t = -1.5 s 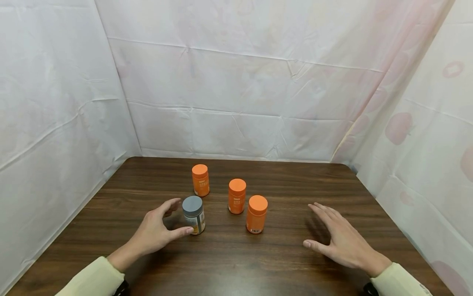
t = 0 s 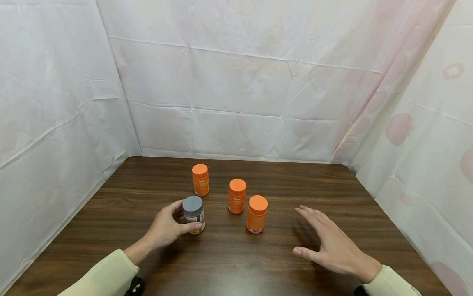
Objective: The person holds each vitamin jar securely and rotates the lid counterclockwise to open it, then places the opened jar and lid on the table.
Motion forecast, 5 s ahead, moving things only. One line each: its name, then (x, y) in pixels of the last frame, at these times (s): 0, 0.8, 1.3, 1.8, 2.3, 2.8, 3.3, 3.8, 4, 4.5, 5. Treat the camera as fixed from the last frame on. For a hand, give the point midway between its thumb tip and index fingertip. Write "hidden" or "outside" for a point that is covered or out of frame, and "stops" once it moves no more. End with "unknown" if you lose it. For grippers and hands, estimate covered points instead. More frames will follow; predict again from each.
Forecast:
vitamin jar with white and yellow label: (195, 222) (195, 222) (197, 225) (200, 230) (203, 234) (206, 237) (209, 242) (215, 246) (216, 247) (220, 250) (225, 251)
gray jar lid: (193, 206) (193, 206) (198, 210) (203, 216) (207, 221) (214, 226) (218, 231) (224, 235) (226, 236) (232, 238) (238, 242)
left hand: (194, 214) (198, 221) (201, 223) (205, 231) (208, 236) (213, 241) (217, 247) (222, 252) (224, 254) (228, 257) (233, 259)
right hand: (296, 230) (292, 233) (289, 238) (283, 244) (278, 249) (276, 247) (274, 247) (269, 250) (268, 250) (262, 253) (255, 251)

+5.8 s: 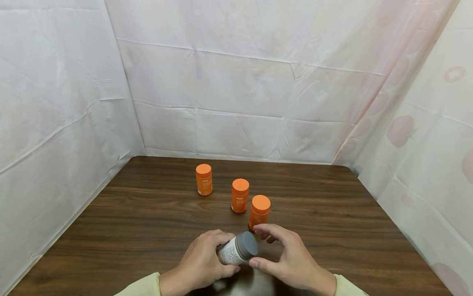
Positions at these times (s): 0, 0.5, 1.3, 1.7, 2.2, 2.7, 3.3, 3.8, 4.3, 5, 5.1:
right hand: (251, 247) (247, 249) (244, 250) stops

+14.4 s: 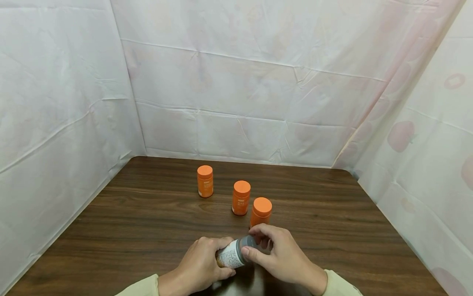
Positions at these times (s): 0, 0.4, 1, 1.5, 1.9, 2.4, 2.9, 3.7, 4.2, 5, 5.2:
right hand: (244, 245) (244, 248) (242, 251) (244, 253) (243, 254) (243, 247) (243, 248) (243, 251) (244, 255) (243, 246) (244, 246)

